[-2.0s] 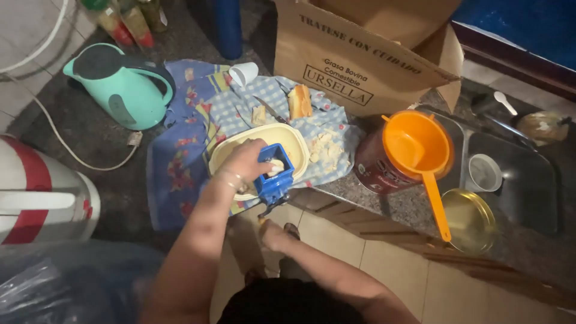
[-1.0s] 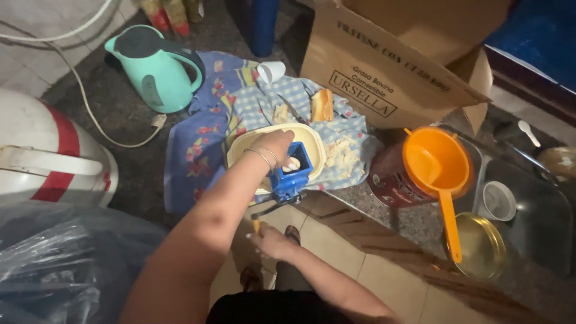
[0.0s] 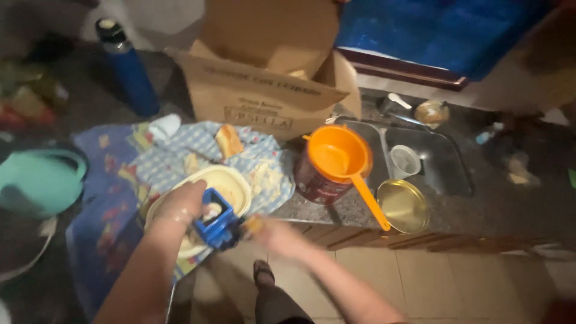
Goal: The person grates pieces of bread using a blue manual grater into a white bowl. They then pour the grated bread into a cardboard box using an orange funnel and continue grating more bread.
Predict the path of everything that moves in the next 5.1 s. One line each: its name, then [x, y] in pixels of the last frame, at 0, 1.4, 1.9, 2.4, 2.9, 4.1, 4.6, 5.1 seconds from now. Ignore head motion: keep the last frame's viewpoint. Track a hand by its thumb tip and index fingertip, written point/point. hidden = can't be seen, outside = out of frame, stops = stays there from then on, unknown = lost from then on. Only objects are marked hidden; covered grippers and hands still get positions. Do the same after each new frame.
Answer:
blue grater's crank with wooden handle: [253, 223] [249, 246] [232, 244] [255, 235] [257, 234] [231, 255] [229, 251] [234, 253]
small white bread chunk: [212, 212] [212, 205] [212, 204] [215, 203] [211, 206] [205, 199] stops
small crusty bread piece: [191, 163] [191, 163] [191, 163] [191, 163] [191, 163] [191, 163] [187, 156] [178, 177]
left hand: [210, 208]/[202, 193] [212, 200]/[206, 191] [212, 198]/[207, 190] [213, 196]/[209, 189] [205, 194]/[205, 191] [182, 162]/[177, 171] [190, 165]/[184, 163] [190, 182]/[186, 172]
right hand: [248, 229]/[247, 224] [244, 264]/[252, 262] [235, 257]/[241, 260] [261, 245]/[261, 240] [257, 239]/[258, 237] [234, 264]/[233, 261] [228, 268]/[229, 270] [232, 268]/[238, 265]

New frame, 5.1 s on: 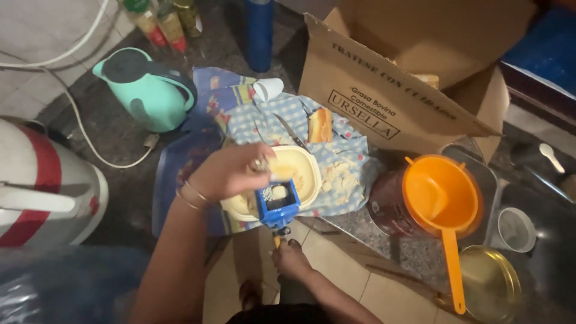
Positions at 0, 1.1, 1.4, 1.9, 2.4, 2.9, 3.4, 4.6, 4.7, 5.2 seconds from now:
blue grater's crank with wooden handle: [278, 239] [237, 255] [322, 225] [261, 251] [239, 255] [243, 258] [295, 236] [241, 254] [271, 242] [240, 260]
small crusty bread piece: [260, 166] [280, 192] stops
left hand: [269, 175]/[269, 162] [280, 195]/[276, 171] [279, 195]/[277, 171] [275, 196]/[276, 173] [283, 191]/[275, 175] [282, 198]/[277, 178] [277, 191]/[277, 178] [279, 185]/[277, 174] [278, 185]/[276, 174] [283, 182]/[273, 177]
right hand: [271, 252]/[277, 252] [231, 269]/[238, 275] [319, 238]/[315, 228] [254, 264]/[261, 257] [243, 271]/[243, 270] [244, 270]/[250, 277] [290, 245]/[294, 240] [244, 265]/[244, 268] [268, 255]/[266, 248] [237, 274]/[242, 272]

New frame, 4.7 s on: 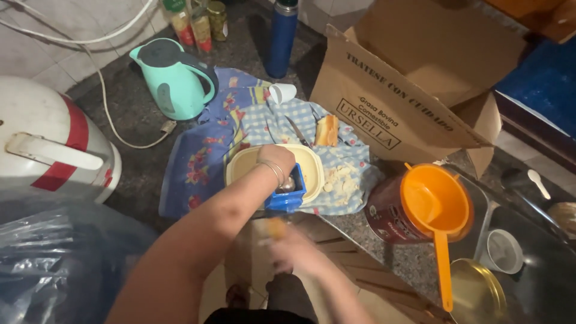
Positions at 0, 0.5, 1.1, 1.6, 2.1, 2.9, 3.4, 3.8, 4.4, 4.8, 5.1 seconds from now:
cream plastic bowl: [275, 176] [275, 176] [275, 176] [275, 176] [275, 180] [267, 178] [255, 170] [242, 162] [282, 110] [397, 173] [466, 197]
blue grater's crank with wooden handle: [275, 229] [245, 241] [329, 227] [237, 247] [326, 229] [276, 242] [280, 249] stops
left hand: [286, 178]/[285, 169] [290, 176]/[281, 171] [290, 177]/[285, 168] [282, 166]/[273, 170] [234, 195]/[225, 198] [229, 192]/[224, 194] [219, 176]/[210, 177] [226, 194]/[212, 175] [243, 129]/[236, 127] [344, 168]/[335, 162] [412, 187]/[397, 177]
right hand: [270, 241]/[269, 235] [240, 254]/[244, 254] [323, 237]/[323, 232] [236, 264]/[245, 262] [322, 237]/[321, 234] [279, 249]/[279, 244] [304, 233]/[301, 228] [315, 233]/[312, 228] [410, 195]/[403, 184] [474, 220]/[457, 215] [531, 250]/[525, 238]

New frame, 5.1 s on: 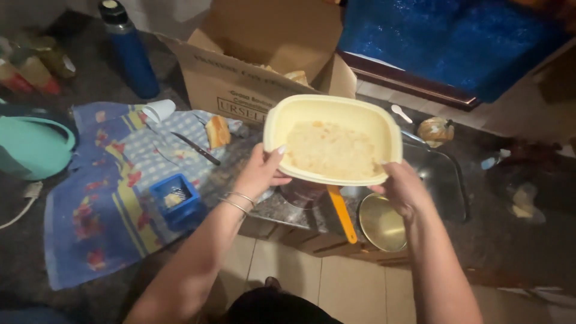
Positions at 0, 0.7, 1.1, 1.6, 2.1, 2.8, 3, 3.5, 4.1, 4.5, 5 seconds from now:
cream plastic bowl: [333, 140] [387, 142] [383, 141] [375, 138] [371, 141] [359, 144] [360, 146] [367, 145] [237, 137] [180, 186] [180, 186]
orange plastic strainer: [340, 207] [340, 207] [324, 160] [327, 163] [327, 165] [328, 166] [327, 167] [326, 165] [323, 162] stops
left hand: [281, 149]/[273, 145] [350, 213]/[333, 212] [342, 215]/[337, 212] [354, 217]/[348, 216] [351, 219]/[345, 216] [348, 221]/[342, 218] [347, 220]/[342, 217] [346, 228]/[339, 224] [297, 266]/[293, 260] [255, 275]/[252, 272] [269, 258]/[267, 252]
right hand: [379, 162]/[378, 154] [421, 159]/[433, 148] [416, 159]/[426, 141] [409, 155]/[418, 134] [402, 164]/[413, 138] [393, 166]/[399, 141] [398, 167]/[402, 143] [410, 174]/[415, 146] [273, 151]/[278, 142] [214, 185]/[218, 196] [315, 180]/[330, 169]

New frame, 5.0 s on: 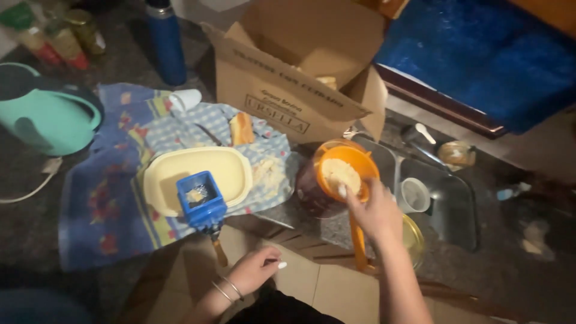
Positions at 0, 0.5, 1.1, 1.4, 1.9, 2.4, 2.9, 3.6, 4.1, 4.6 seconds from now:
orange plastic strainer: [347, 174] [352, 172] [336, 174] stops
left hand: [282, 265]/[280, 257] [320, 211]/[328, 194] [303, 204]/[308, 200] [299, 205]/[300, 202] [304, 207]/[300, 202] [304, 209]/[299, 203] [310, 211]/[296, 191] [311, 208]/[294, 175] stops
right hand: [344, 194]/[359, 183] [360, 216]/[360, 216] [348, 222]/[346, 221] [341, 224]/[340, 221] [341, 225]/[338, 224] [340, 223]/[338, 227] [343, 222]/[339, 228] [344, 222]/[339, 227] [344, 220]/[343, 229] [345, 221]/[344, 229]

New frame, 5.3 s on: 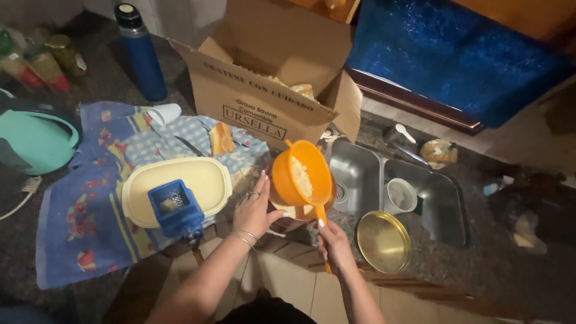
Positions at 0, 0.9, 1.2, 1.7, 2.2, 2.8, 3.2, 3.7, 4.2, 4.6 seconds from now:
orange plastic strainer: [303, 175] [302, 172] [301, 175] [316, 171] [305, 178] [311, 174] [308, 175] [306, 177] [305, 177] [308, 174]
left hand: [285, 212]/[267, 178] [284, 213]/[267, 176] [285, 212]/[267, 176] [278, 200]/[279, 202] [289, 218]/[269, 173] stops
right hand: [319, 221]/[316, 228] [319, 221]/[318, 228] [320, 222]/[317, 228] [330, 223]/[330, 233] [316, 227]/[315, 228] stops

